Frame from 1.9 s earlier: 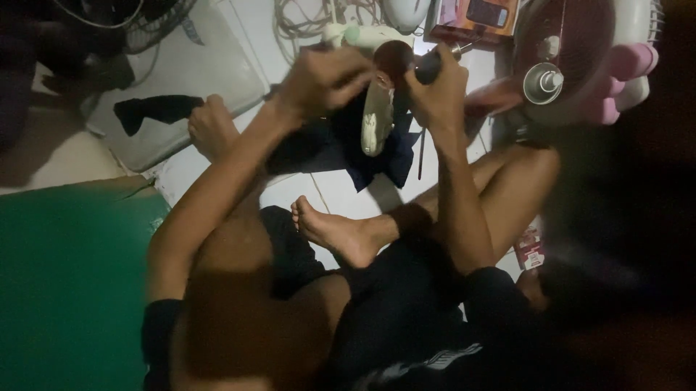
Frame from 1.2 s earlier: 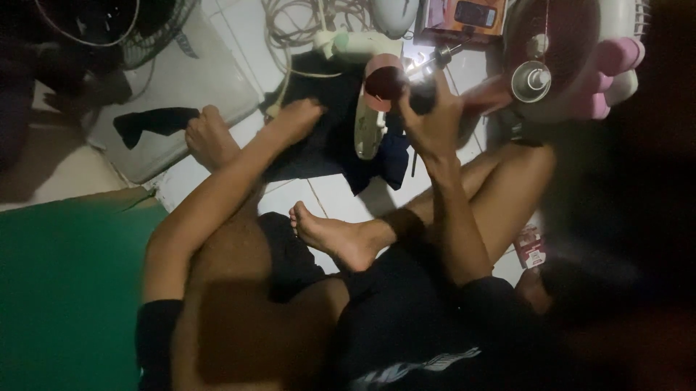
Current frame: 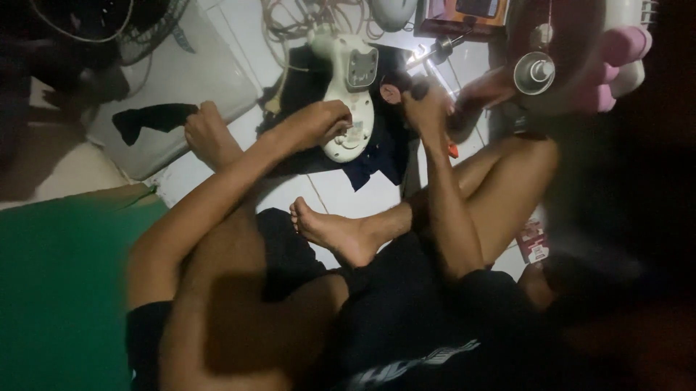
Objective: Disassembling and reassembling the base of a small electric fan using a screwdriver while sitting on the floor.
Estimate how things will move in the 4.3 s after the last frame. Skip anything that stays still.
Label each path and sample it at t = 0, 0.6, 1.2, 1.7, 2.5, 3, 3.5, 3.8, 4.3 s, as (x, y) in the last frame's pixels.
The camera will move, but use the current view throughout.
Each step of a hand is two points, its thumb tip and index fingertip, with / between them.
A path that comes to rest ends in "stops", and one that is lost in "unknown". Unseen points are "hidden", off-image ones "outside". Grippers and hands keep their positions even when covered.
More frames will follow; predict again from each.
white plastic fan body with base: (351, 96) (351, 96) (353, 76) (363, 63) (374, 62) (373, 61) (386, 58) (391, 54) (376, 60)
black-handled screwdriver: (416, 114) (384, 125) (388, 118) (419, 115) (432, 111) (432, 110) (442, 108) (445, 106) (432, 107)
left hand: (346, 127)/(348, 122) (344, 122)/(341, 120) (336, 98)/(335, 96) (299, 79)/(293, 72) (325, 144)/(324, 143) (330, 139)/(325, 136) (324, 139)/(317, 57) (302, 109)/(314, 56) (248, 52)/(279, 26)
right hand: (405, 94)/(418, 85) (365, 120)/(381, 112) (370, 120)/(374, 110) (397, 107)/(394, 76) (407, 100)/(396, 88) (407, 103)/(397, 89) (416, 105)/(406, 70) (420, 98)/(412, 68) (409, 99)/(409, 70)

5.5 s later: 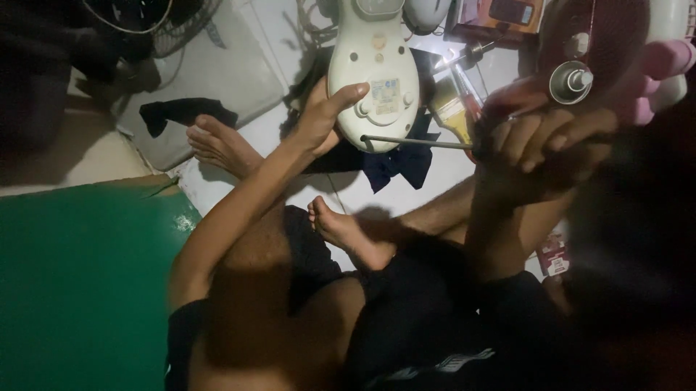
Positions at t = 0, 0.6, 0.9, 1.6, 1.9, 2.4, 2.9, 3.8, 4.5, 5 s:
white plastic fan body with base: (376, 63) (367, 63) (364, 58) (359, 58) (357, 57) (349, 54) (350, 59) (346, 63) (333, 46) (321, 33)
black-handled screwdriver: (478, 147) (472, 140) (459, 139) (460, 116) (458, 120) (457, 116) (445, 107) (438, 110) (561, 104) (483, 123)
left hand: (359, 95)/(362, 70) (360, 93)/(358, 67) (355, 91)/(354, 67) (354, 91)/(351, 67) (353, 93)/(348, 69) (355, 80)/(340, 70) (359, 81)/(344, 69) (354, 82)/(339, 69) (327, 85)/(331, 65) (307, 66)/(311, 49)
right hand: (583, 147)/(557, 149) (554, 159)/(511, 126) (530, 173)/(527, 117) (518, 123)/(541, 92) (512, 139)/(549, 91) (467, 121)/(520, 76) (452, 114)/(507, 35) (435, 111)/(493, 52) (612, 93)/(580, 73) (362, 112)/(376, 92)

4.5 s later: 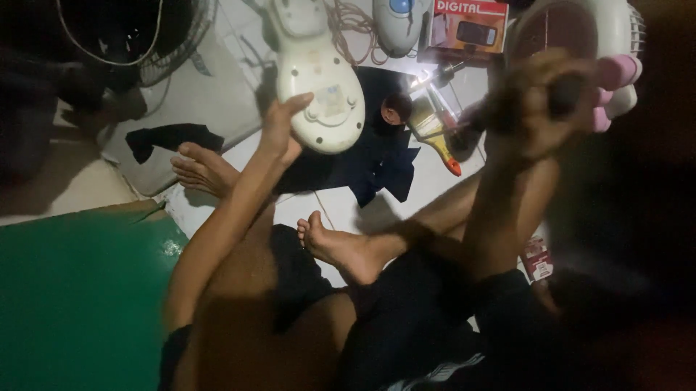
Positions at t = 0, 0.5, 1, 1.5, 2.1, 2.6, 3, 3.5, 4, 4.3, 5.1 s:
white plastic fan body with base: (311, 65) (297, 53) (320, 78) (322, 81) (320, 81) (323, 83) (324, 85) (324, 81) (328, 92) (323, 86) (321, 83)
black-handled screwdriver: (506, 111) (439, 131) (382, 148) (382, 148) (382, 148) (382, 148) (382, 148) (382, 148) hidden hidden (477, 101)
left hand: (307, 102)/(310, 82) (285, 85)/(288, 69) (312, 115)/(308, 80) (315, 125)/(313, 97) (334, 121)/(311, 99) (340, 124)/(312, 105) (340, 127)/(317, 106) (337, 115)/(314, 99) (337, 109)/(321, 104) (326, 101)/(311, 99) (328, 99)/(312, 95)
right hand: (564, 99)/(533, 82) (344, 126)/(357, 107) (388, 109)/(394, 110) (396, 111)/(398, 117) (393, 129)/(398, 120) (382, 144)/(387, 138) (389, 154)/(397, 135) (423, 130)/(418, 90) (380, 161)/(381, 151) (374, 162)/(377, 146) (451, 111)/(473, 85)

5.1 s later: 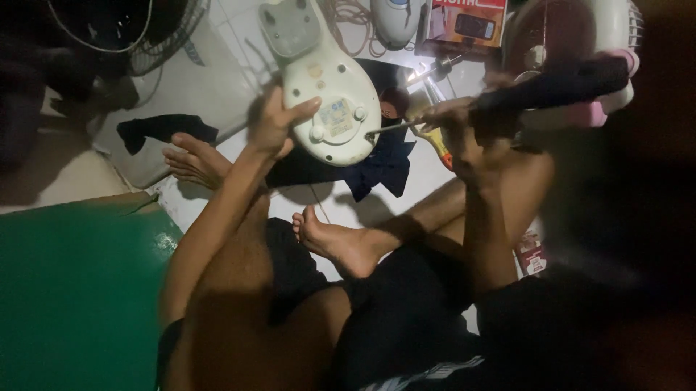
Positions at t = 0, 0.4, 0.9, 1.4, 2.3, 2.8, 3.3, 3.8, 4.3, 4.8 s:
black-handled screwdriver: (484, 103) (476, 107) (475, 111) (451, 112) (424, 120) (426, 124) (434, 134) (431, 136) (434, 133) (430, 126)
left hand: (327, 96)/(310, 91) (324, 93)/(308, 86) (328, 95)/(311, 88) (323, 101)/(312, 74) (321, 109)/(315, 87) (324, 110)/(317, 87) (322, 108)/(314, 81) (328, 98)/(310, 87) stops
right hand: (453, 110)/(476, 84) (448, 121)/(466, 87) (446, 110)/(431, 105) (400, 116)/(406, 102) (449, 127)/(473, 109) (449, 145)/(455, 110) (443, 159)/(454, 125) (441, 162)/(453, 131) (438, 154)/(457, 122) (428, 139)/(457, 97)

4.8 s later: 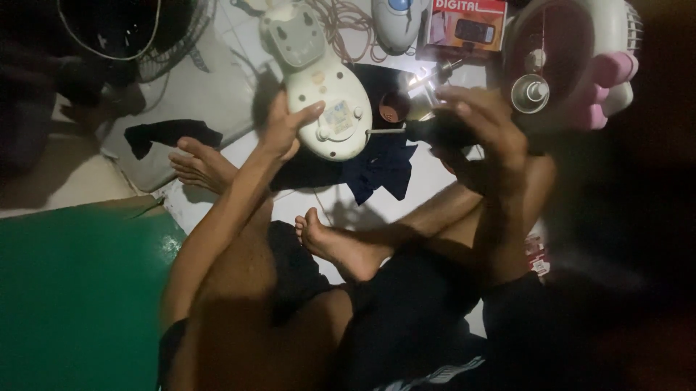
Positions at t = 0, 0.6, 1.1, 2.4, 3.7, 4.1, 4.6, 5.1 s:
white plastic fan body with base: (320, 80) (320, 83) (317, 80) (315, 85) (336, 114) (340, 111) (340, 120) (343, 124)
black-handled screwdriver: (431, 131) (428, 134) (428, 139) (377, 184) stops
left hand: (325, 104)/(311, 90) (327, 104)/(306, 98) (315, 109)/(306, 92) (316, 115)/(308, 105) (337, 142)/(333, 108) (337, 135)/(327, 100) (350, 140)/(341, 109) (351, 147)/(345, 116)
right hand: (429, 144)/(457, 103) (421, 149)/(445, 103) (411, 160)/(438, 121) (377, 102)/(389, 76) (397, 110)/(399, 114) (405, 110)/(401, 104) (382, 129)/(377, 115) (374, 134)/(371, 128)

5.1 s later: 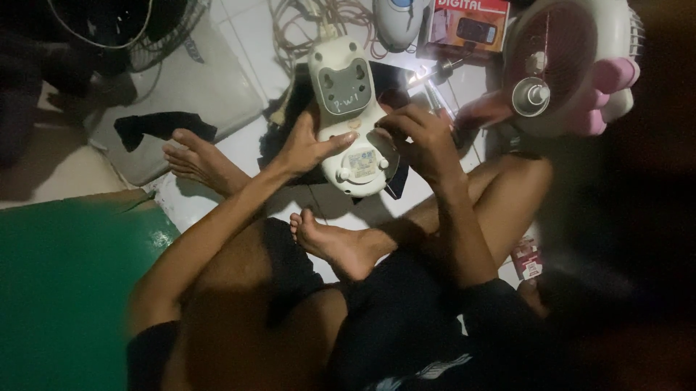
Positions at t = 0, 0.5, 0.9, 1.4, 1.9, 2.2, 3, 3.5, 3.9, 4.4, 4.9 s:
white plastic fan body with base: (349, 117) (349, 116) (347, 117) (357, 128) (355, 128) (349, 135) (349, 129) (351, 106) (352, 105) (329, 104) (336, 117)
left hand: (357, 142)/(351, 109) (356, 138)/(349, 109) (355, 132)/(350, 105) (361, 142)/(357, 115) (357, 145)/(356, 119) (354, 145)/(352, 123) (364, 142)/(354, 119) (352, 148)/(351, 120) (347, 148)/(350, 117) (340, 119)/(327, 89) (335, 136)/(338, 104)
right hand: (382, 129)/(380, 123) (392, 126)/(401, 101) (414, 126)/(387, 81) (425, 101)/(409, 88) (440, 96)/(408, 104) (401, 109)/(370, 99) (394, 149)/(387, 128) (380, 113)/(364, 124) (369, 121)/(363, 117) (375, 129)/(370, 112) (384, 152)/(383, 146)

